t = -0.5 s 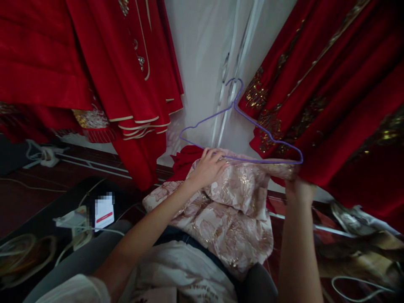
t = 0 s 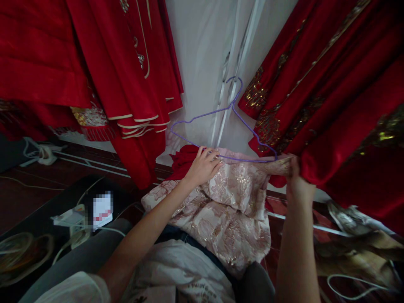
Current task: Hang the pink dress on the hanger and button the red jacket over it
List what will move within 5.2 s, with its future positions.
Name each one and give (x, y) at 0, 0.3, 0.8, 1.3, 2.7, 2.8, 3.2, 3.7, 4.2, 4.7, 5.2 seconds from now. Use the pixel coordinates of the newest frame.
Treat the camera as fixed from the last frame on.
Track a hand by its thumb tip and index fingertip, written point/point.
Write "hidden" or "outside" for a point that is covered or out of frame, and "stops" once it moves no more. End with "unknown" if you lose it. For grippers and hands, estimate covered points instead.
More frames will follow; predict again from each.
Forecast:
red jacket with flower buttons: (185, 158) (185, 158) (185, 158) (185, 158) (185, 158) (185, 158) (185, 158) (177, 165) (170, 147) (193, 152) (198, 149)
pink brocade dress: (221, 207) (219, 206) (217, 206) (214, 203) (210, 205) (209, 204) (208, 201) (211, 200) (214, 199) (219, 204) (221, 210)
purple hanger: (229, 121) (228, 120) (232, 119) (233, 119) (229, 117) (229, 117) (227, 118) (230, 117) (232, 117) (233, 117) (235, 113)
left hand: (223, 165)/(221, 163) (223, 163)/(221, 163) (223, 161)/(222, 161) (170, 141)/(171, 143) (168, 134)/(172, 136) (172, 129)/(175, 131) (182, 112)/(187, 122) (177, 163)/(176, 161) (184, 108)/(184, 113) (214, 130)/(209, 132) (207, 132)/(205, 134)

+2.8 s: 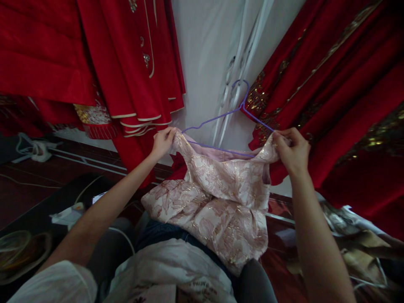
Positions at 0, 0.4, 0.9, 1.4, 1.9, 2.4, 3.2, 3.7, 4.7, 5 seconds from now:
red jacket with flower buttons: (179, 167) (179, 167) (178, 165) (175, 147) (197, 153) (201, 150) (220, 139) (223, 142) (223, 145) (225, 153)
pink brocade dress: (218, 202) (218, 199) (218, 198) (222, 197) (227, 202) (228, 207) stops
purple hanger: (236, 120) (234, 120) (236, 120) (239, 120) (240, 120) (244, 116) stops
left hand: (175, 129)/(178, 131) (187, 112)/(190, 122) (179, 163)/(177, 160) (188, 109)/(188, 113) (218, 131)/(213, 133) (210, 133)/(207, 134) (214, 136)/(210, 135) (217, 138)/(212, 138) (227, 136)/(222, 140) (223, 151)/(222, 148)
right hand: (277, 134)/(276, 134) (270, 137)/(270, 138) (269, 136)/(268, 139) (268, 133)/(269, 138) (266, 131)/(265, 138) (229, 134)/(232, 132) (305, 141)/(298, 134) (255, 151)/(254, 147) (268, 160)/(276, 144) (245, 158)/(249, 152)

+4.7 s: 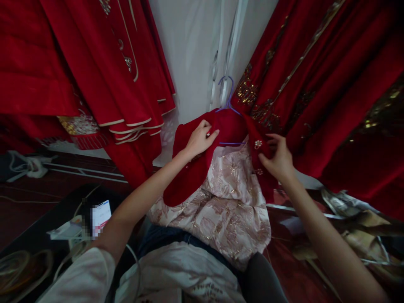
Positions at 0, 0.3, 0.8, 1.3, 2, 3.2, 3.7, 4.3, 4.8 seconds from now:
red jacket with flower buttons: (215, 143) (218, 151) (220, 156) (220, 153) (220, 153) (221, 157) (222, 155) (221, 154) (221, 162)
left hand: (218, 134)/(214, 139) (216, 150)/(215, 146) (219, 147)/(221, 141) (219, 145)/(212, 142) (220, 145)/(218, 143) (223, 147)/(223, 147) (222, 164)/(223, 162) (221, 159)/(233, 167) (212, 162)/(222, 166)
right hand: (261, 153)/(267, 136) (239, 154)/(242, 147) (228, 153)/(231, 146) (229, 148)/(227, 145) (228, 145)/(229, 140) (226, 145)/(226, 138) (229, 170)/(234, 156) (263, 169)/(249, 164) (229, 171)/(228, 167)

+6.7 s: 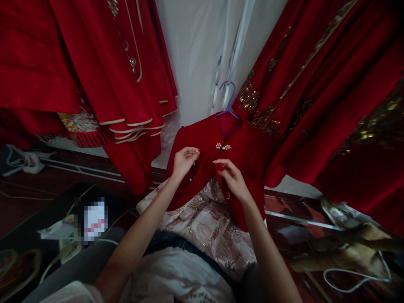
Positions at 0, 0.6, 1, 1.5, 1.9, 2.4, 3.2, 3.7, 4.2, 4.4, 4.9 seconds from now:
left hand: (200, 153)/(198, 151) (201, 159)/(200, 155) (202, 160)/(200, 156) (201, 158)/(201, 154) (198, 158)/(199, 156) (190, 190)/(186, 184) (195, 187)/(195, 182) (193, 186)/(196, 181) (195, 185)/(197, 182) (195, 184)/(197, 180) (199, 184)/(199, 180)
right hand: (220, 171)/(215, 163) (204, 156)/(202, 152) (205, 157)/(205, 152) (204, 156)/(203, 151) (203, 155)/(202, 151) (218, 183)/(219, 179) (212, 190)/(213, 183) (204, 184)/(205, 179) (202, 183)/(202, 178) (203, 181)/(201, 177) (203, 179)/(201, 177)

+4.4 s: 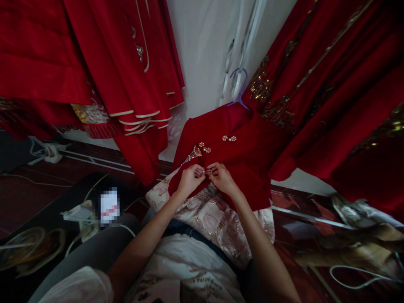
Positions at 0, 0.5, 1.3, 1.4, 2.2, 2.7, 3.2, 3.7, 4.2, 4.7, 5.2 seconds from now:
red jacket with flower buttons: (225, 156) (225, 155) (226, 157) (226, 157) (227, 156) (228, 157) (228, 157) (230, 158) (231, 157) (237, 129) (237, 129)
left hand: (203, 176)/(204, 172) (206, 176)/(206, 172) (196, 165)/(198, 164) (203, 172)/(205, 170) (204, 171)/(203, 169) (208, 151)/(207, 149) (218, 146)/(219, 142) (235, 139)/(236, 139) (232, 140)/(228, 139) unknown
right hand: (210, 174)/(208, 169) (210, 171)/(208, 169) (234, 168)/(231, 162) (233, 169)/(229, 162) (235, 169)/(231, 164) (241, 168)/(235, 162) (241, 169)/(236, 163) (244, 169)/(239, 163) (237, 130)/(237, 122) (266, 126)/(271, 131) (275, 123)/(276, 135)

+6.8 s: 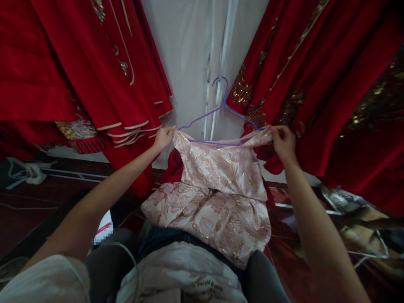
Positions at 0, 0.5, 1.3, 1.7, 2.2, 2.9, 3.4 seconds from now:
pink brocade dress: (216, 196) (216, 202) (217, 207) (217, 207) (217, 205) (211, 199) (212, 200)
left hand: (175, 128)/(173, 137) (203, 147)/(202, 145) (220, 162)/(217, 162) (218, 162)/(216, 163) (236, 166)/(233, 166) (166, 143)/(169, 145) (166, 139)/(170, 142)
right hand: (273, 129)/(271, 131) (252, 153)/(251, 154) (294, 154)/(291, 156) (294, 153)/(290, 154) (262, 123)/(263, 125) (262, 121)/(266, 131) (263, 121)/(267, 130)

